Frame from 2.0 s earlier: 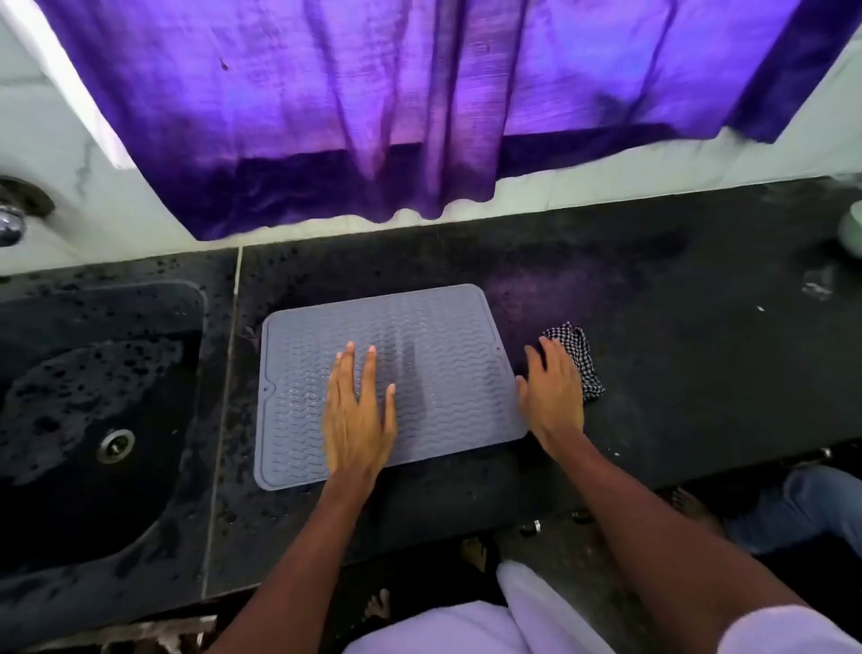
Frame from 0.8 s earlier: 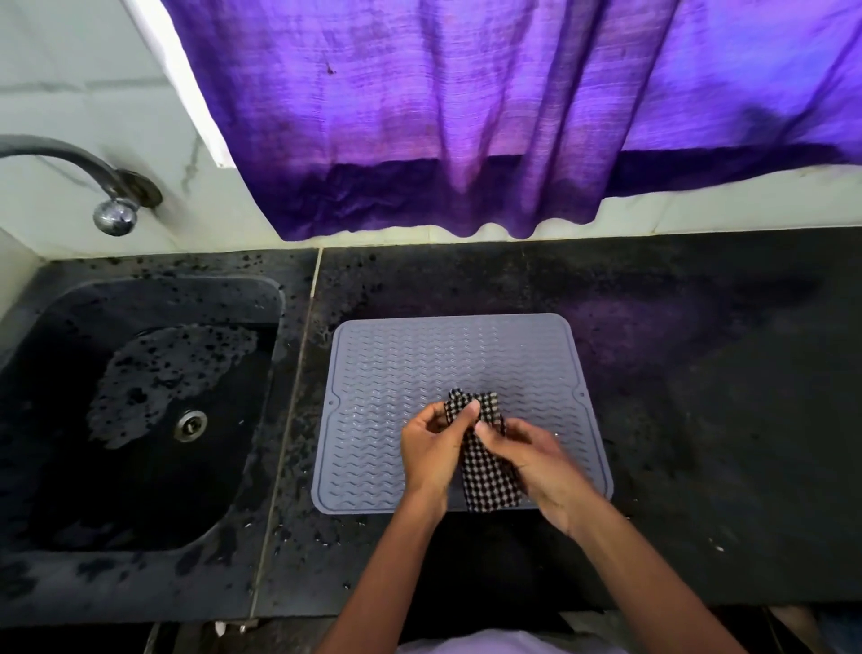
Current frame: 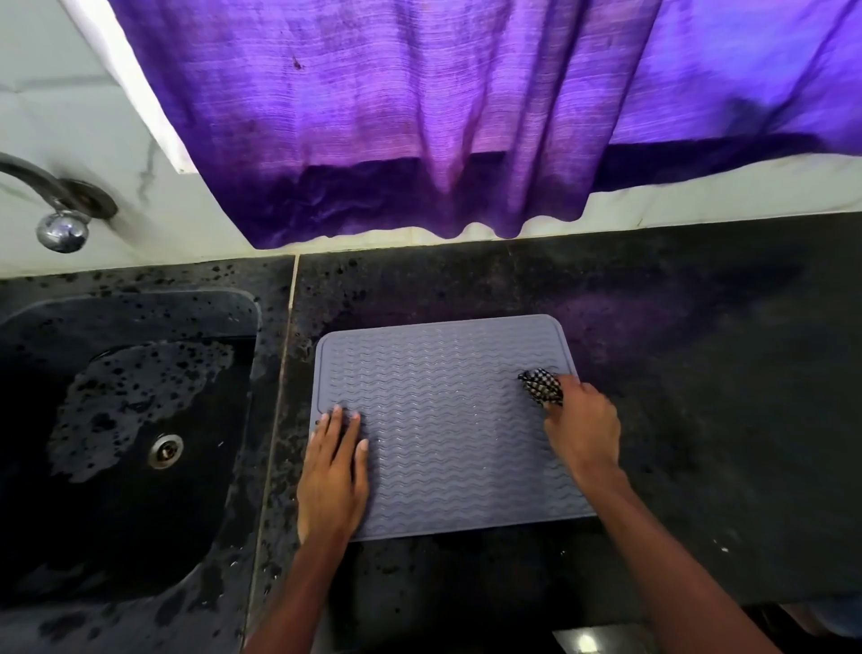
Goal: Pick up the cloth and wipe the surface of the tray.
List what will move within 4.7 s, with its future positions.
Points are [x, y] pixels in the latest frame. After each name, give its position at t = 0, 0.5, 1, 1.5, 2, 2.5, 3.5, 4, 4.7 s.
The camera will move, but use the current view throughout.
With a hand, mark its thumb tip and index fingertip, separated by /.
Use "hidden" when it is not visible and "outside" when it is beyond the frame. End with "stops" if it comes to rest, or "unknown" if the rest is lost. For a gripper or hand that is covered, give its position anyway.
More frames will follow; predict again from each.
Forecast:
black and white checkered cloth: [543, 387] [482, 398] [480, 382] [525, 327] [521, 327] [517, 321] [481, 328] [448, 330] [425, 329]
left hand: [359, 444]/[351, 416] [362, 445]/[351, 416] [359, 429]/[350, 420] [366, 432]/[353, 407] [369, 430]/[352, 406] [378, 429]/[357, 403] [385, 434]/[357, 404] stops
right hand: [552, 409]/[560, 385] [485, 418]/[495, 397] [470, 373]/[474, 369] [536, 344]/[532, 318] [549, 337]/[522, 319] [537, 326]/[515, 314] [503, 336]/[482, 316] [477, 339]/[452, 321] [450, 332]/[428, 319]

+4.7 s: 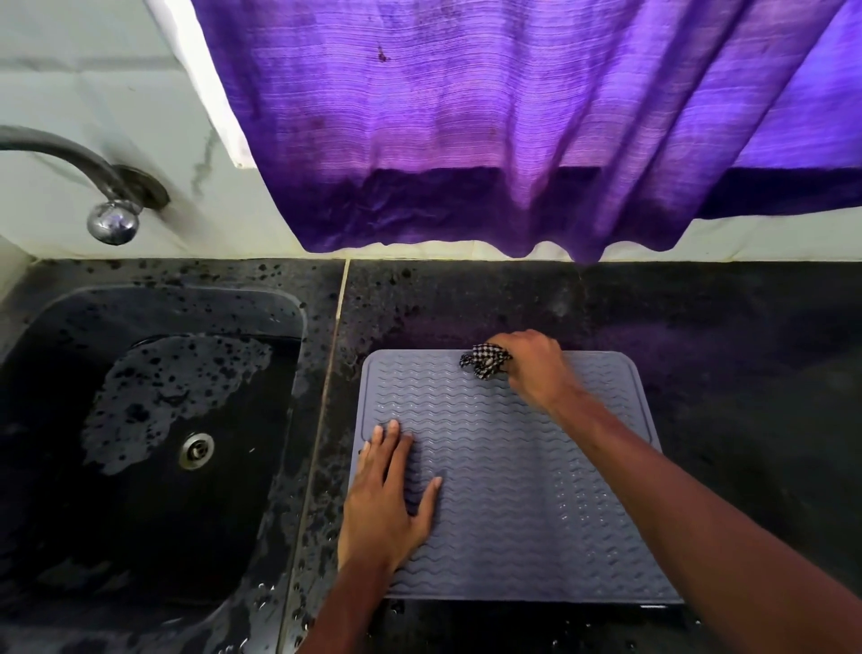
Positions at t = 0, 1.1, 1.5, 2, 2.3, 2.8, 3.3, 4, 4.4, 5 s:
black and white checkered cloth: [486, 360] [394, 360] [380, 347] [389, 347] [536, 340] [577, 367] [502, 364] [501, 372] [411, 369] [381, 370]
right hand: [513, 366]/[489, 348] [425, 361]/[399, 345] [411, 354]/[391, 342] [407, 359]/[390, 341] [549, 357]/[533, 333] [599, 381]/[577, 358] [525, 376]/[501, 359] [526, 376]/[500, 361] [435, 373]/[417, 356] [403, 373]/[388, 355]

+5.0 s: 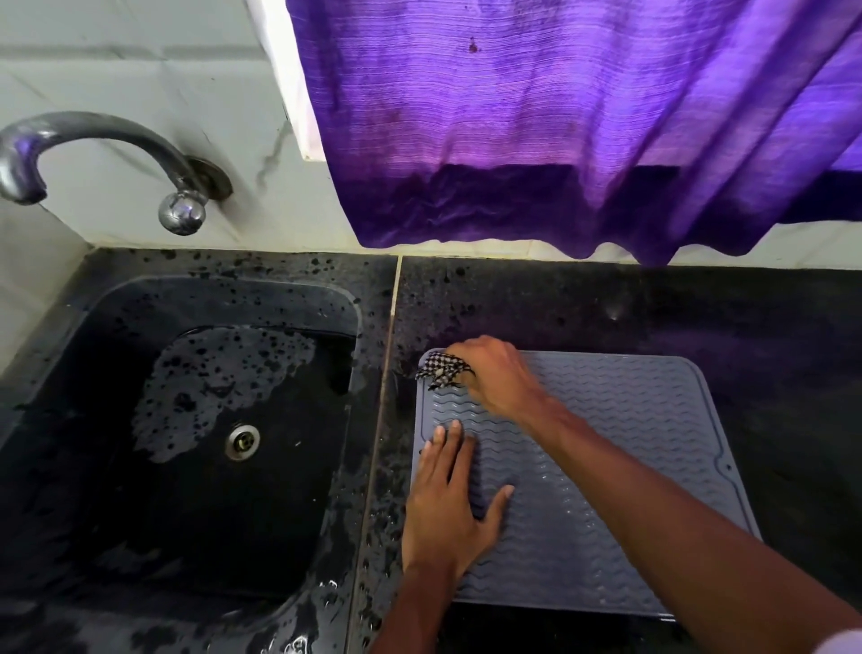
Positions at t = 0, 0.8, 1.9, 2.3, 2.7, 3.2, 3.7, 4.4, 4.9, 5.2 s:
black and white checkered cloth: [442, 369] [425, 376] [564, 385] [655, 383] [661, 383] [582, 374] [611, 383] [528, 360] [498, 377] [446, 377]
left hand: [508, 482]/[467, 433] [498, 475]/[466, 440] [490, 477]/[466, 444] [493, 480]/[466, 444] [510, 494]/[482, 441] [512, 495]/[484, 442] [509, 493]/[482, 441] [506, 489]/[478, 438] stops
right hand: [464, 374]/[449, 354] [429, 379]/[420, 362] [583, 391]/[560, 367] [670, 391]/[650, 376] [685, 403]/[662, 377] [605, 387]/[583, 372] [638, 392]/[608, 369] [548, 374]/[527, 360] [519, 382]/[495, 368] [469, 384]/[446, 369]

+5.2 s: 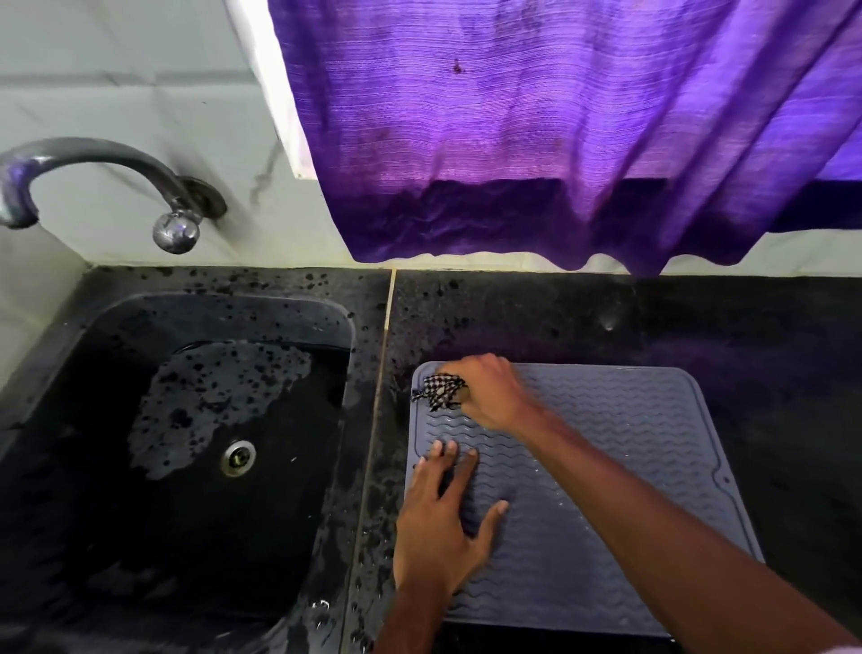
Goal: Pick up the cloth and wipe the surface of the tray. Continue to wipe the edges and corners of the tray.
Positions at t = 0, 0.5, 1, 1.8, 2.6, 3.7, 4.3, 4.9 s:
black and white checkered cloth: [439, 391] [459, 390] [420, 390] [470, 392] [562, 402] [685, 393] [668, 398] [659, 375]
right hand: [462, 397]/[438, 383] [478, 395]/[460, 387] [434, 402]/[417, 385] [488, 401]/[479, 395] [582, 411]/[560, 401] [706, 405]/[687, 385] [697, 416]/[669, 384] [681, 401]/[667, 381]

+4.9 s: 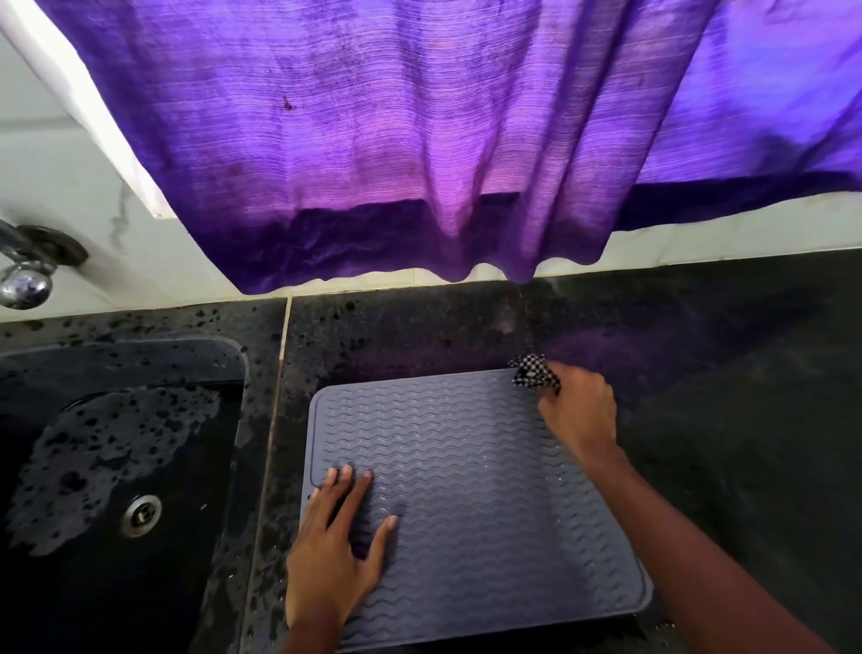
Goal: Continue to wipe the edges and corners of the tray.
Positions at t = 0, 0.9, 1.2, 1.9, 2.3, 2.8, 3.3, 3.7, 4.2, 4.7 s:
black and white checkered cloth: [535, 373] [482, 391] [473, 396] [427, 397] [399, 402] [395, 398] [325, 416] [369, 403] [313, 417] [463, 407]
right hand: [554, 396]/[543, 378] [481, 395]/[483, 396] [461, 384]/[466, 384] [426, 399]/[427, 398] [382, 395]/[386, 396] [393, 393]/[398, 402] [313, 402]/[318, 415] [360, 401]/[367, 405] [305, 401]/[306, 409] [452, 406]/[456, 388]

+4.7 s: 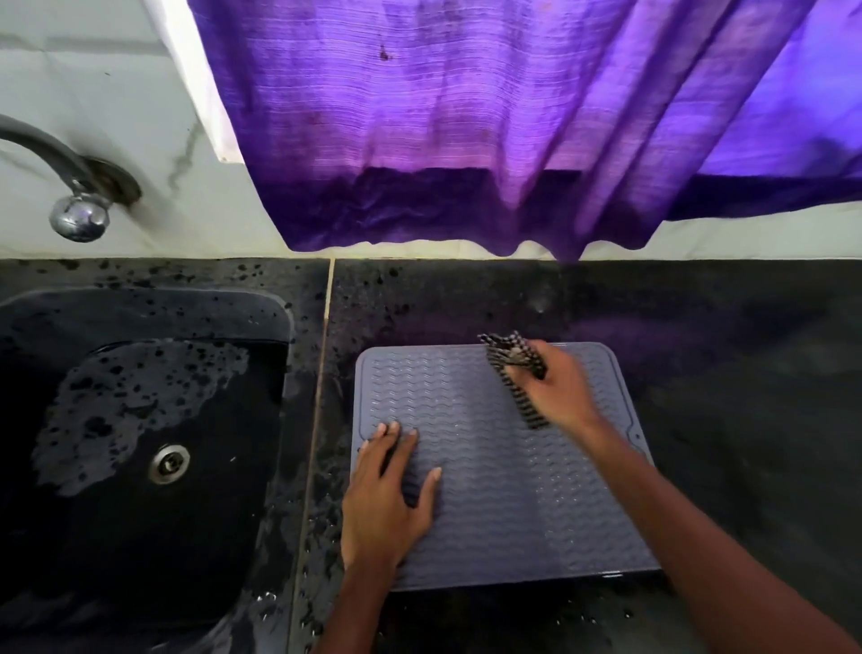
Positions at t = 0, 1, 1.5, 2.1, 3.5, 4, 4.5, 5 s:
black and white checkered cloth: [517, 373] [536, 408] [441, 411] [450, 409] [471, 404] [532, 411] [565, 394] [557, 407]
left hand: [435, 469]/[411, 434] [432, 467]/[399, 431] [432, 464]/[398, 430] [402, 484]/[394, 453] [415, 476]/[394, 459] [426, 448]/[408, 411] stops
right hand: [507, 372]/[509, 356] [562, 419]/[534, 399] [475, 413]/[445, 401] [483, 415]/[450, 396] [493, 416]/[474, 396] [549, 422]/[528, 394] [576, 411]/[562, 384] [569, 417]/[553, 388]

